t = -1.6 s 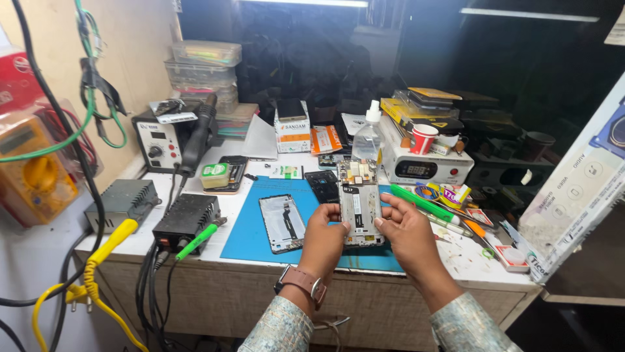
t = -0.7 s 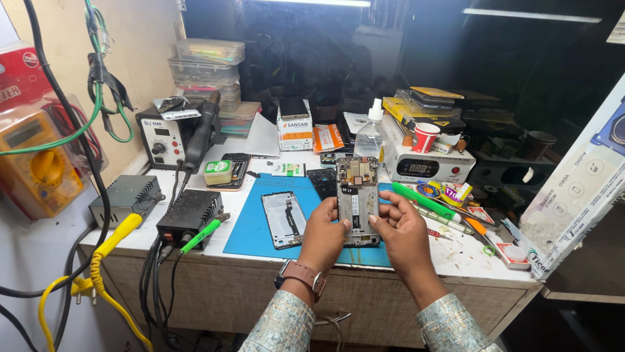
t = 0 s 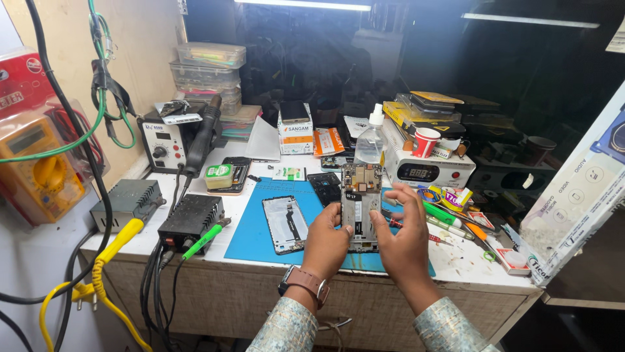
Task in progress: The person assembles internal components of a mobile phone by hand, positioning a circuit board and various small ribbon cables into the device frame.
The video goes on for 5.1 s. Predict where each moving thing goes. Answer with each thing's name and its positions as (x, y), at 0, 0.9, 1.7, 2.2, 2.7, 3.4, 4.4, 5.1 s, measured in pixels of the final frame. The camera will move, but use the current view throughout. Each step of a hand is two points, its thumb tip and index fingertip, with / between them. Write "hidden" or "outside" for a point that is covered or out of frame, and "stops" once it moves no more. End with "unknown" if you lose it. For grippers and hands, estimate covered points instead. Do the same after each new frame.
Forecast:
opened phone frame with circuit board: (361, 207) (359, 208) (358, 209) (351, 204) (349, 202) (360, 205) stops
left hand: (352, 227)/(355, 207) (352, 226)/(351, 206) (352, 226)/(351, 208) (347, 224)/(346, 206) (345, 223)/(342, 204) (349, 225)/(352, 205) stops
right hand: (375, 215)/(388, 196) (347, 192)/(351, 186) (348, 193)/(357, 184) (395, 178)/(398, 178) (386, 224)/(381, 220) (369, 198)/(376, 157) (365, 192)/(363, 164) (357, 193)/(356, 171)

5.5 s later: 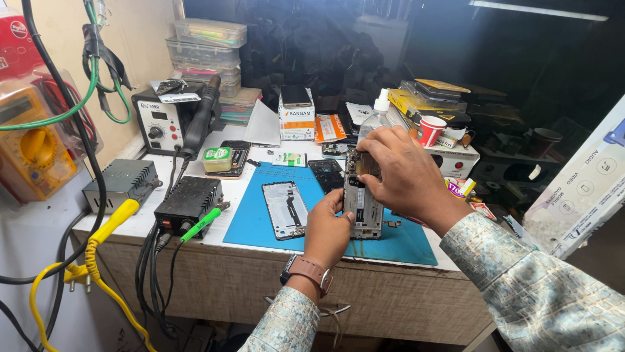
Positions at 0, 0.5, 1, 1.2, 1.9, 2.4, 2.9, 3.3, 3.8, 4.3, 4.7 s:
right hand: (364, 181)/(362, 152) (365, 183)/(364, 142) (378, 187)/(392, 152) (380, 192)/(393, 163) (383, 194)/(394, 165) (381, 194)/(393, 165) (382, 195)/(394, 166) (382, 195)/(394, 165) (382, 195)/(394, 164) (377, 197)/(384, 171) (380, 194)/(384, 173)

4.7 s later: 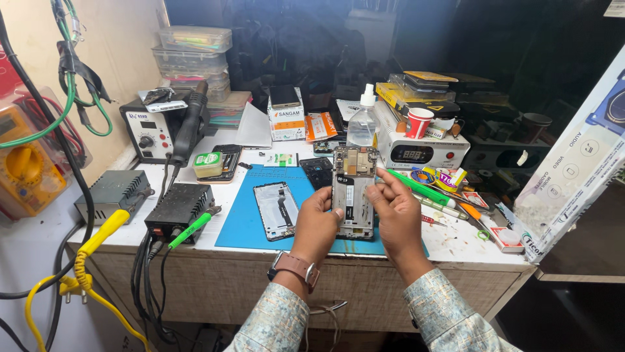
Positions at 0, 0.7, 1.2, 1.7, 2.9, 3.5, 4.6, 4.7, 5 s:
opened phone frame with circuit board: (354, 193) (351, 228) (354, 228) (359, 209) (333, 223) (333, 222) (326, 220) stops
red precision screwdriver: (426, 219) (426, 219) (426, 219) hidden (399, 209) (403, 186) (368, 193) stops
phone display panel with ribbon cable: (277, 210) (277, 210) (277, 210) (269, 197) (258, 196) stops
left hand: (344, 210)/(346, 190) (327, 216)/(346, 204) (336, 213)/(346, 208) (303, 229)/(315, 214) (340, 236)/(338, 204) (340, 234)/(351, 214) (341, 242)/(355, 235) stops
right hand: (370, 189)/(373, 168) (368, 252)/(355, 198) (360, 256)/(348, 201) (367, 233)/(369, 187) (413, 208)/(405, 197) (403, 194)/(394, 157) (362, 195)/(367, 181) stops

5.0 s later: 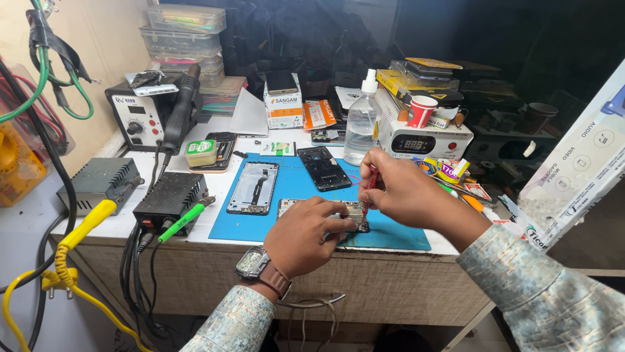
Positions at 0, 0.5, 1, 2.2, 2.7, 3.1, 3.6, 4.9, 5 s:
red precision screwdriver: (369, 189) (367, 193) (367, 200) (372, 193) (368, 193) (368, 195) (371, 195) (406, 194) (415, 193)
left hand: (337, 236)/(352, 230) (350, 242)/(357, 229) (351, 242)/(358, 229) (351, 243)/(355, 227) (350, 244)/(354, 228) (350, 243)/(354, 227) (351, 242)/(355, 226) (351, 228)/(360, 225) (353, 229)/(359, 227)
right hand: (360, 191)/(366, 175) (369, 188)/(355, 185) (359, 201)/(367, 184) (367, 202)/(374, 192) (365, 207)/(367, 194) (364, 202)/(364, 191) (379, 191)/(359, 182) (397, 203)/(406, 196) (398, 201)/(410, 194)

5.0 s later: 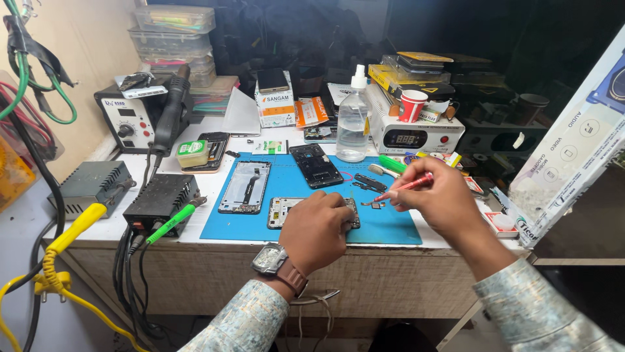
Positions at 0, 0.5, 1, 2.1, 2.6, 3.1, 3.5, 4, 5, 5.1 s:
red precision screwdriver: (402, 188) (418, 196) (422, 194) (401, 206) (399, 207) stops
left hand: (342, 226)/(349, 224) (347, 234)/(349, 229) (372, 213)/(368, 207) (347, 219)/(349, 218) (346, 220)/(349, 219) (346, 219)/(349, 219) (345, 219)/(349, 219) (346, 219)/(350, 220) (351, 229)/(354, 224) (351, 228)/(353, 224)
right hand: (387, 196)/(398, 189) (407, 192)/(418, 188) (414, 190)/(426, 186) (397, 205)/(408, 198) (394, 207)/(404, 202) stops

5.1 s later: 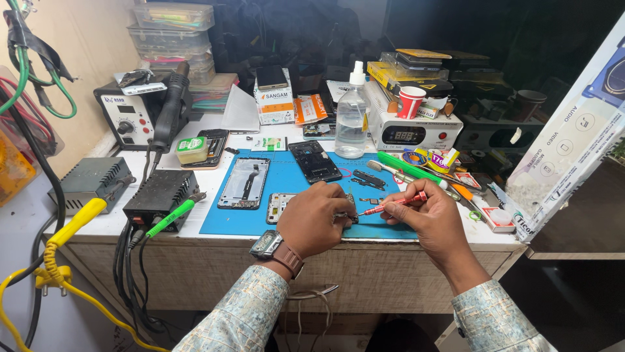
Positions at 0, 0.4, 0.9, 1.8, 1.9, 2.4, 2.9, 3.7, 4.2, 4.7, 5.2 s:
opened phone frame with circuit board: (311, 208) (313, 209) (315, 208) (323, 208) (323, 207) (321, 208) (320, 209) (326, 204) (326, 190) (318, 171) (307, 177)
red precision screwdriver: (394, 203) (409, 196) (421, 194) (428, 189) (422, 187) (395, 195) (397, 197) (401, 203) (401, 203) hidden hidden
left hand: (349, 223)/(351, 219) (352, 221)/(352, 217) (354, 212)/(352, 212) (346, 195)/(348, 192) (329, 196)/(331, 190) (331, 221)/(325, 194) (330, 222)/(325, 199) (333, 228)/(338, 176) (327, 198)/(331, 166) (324, 165)/(303, 132) (316, 178)/(284, 135)
right hand: (391, 203)/(402, 199) (408, 195)/(419, 190) (414, 191)/(426, 187) (420, 186)/(433, 185) (418, 186)/(431, 185) (404, 199)/(396, 195) (379, 210)/(374, 207) (358, 226)/(358, 210) (358, 206)/(357, 187) (348, 141)/(340, 131) (319, 158)/(320, 131)

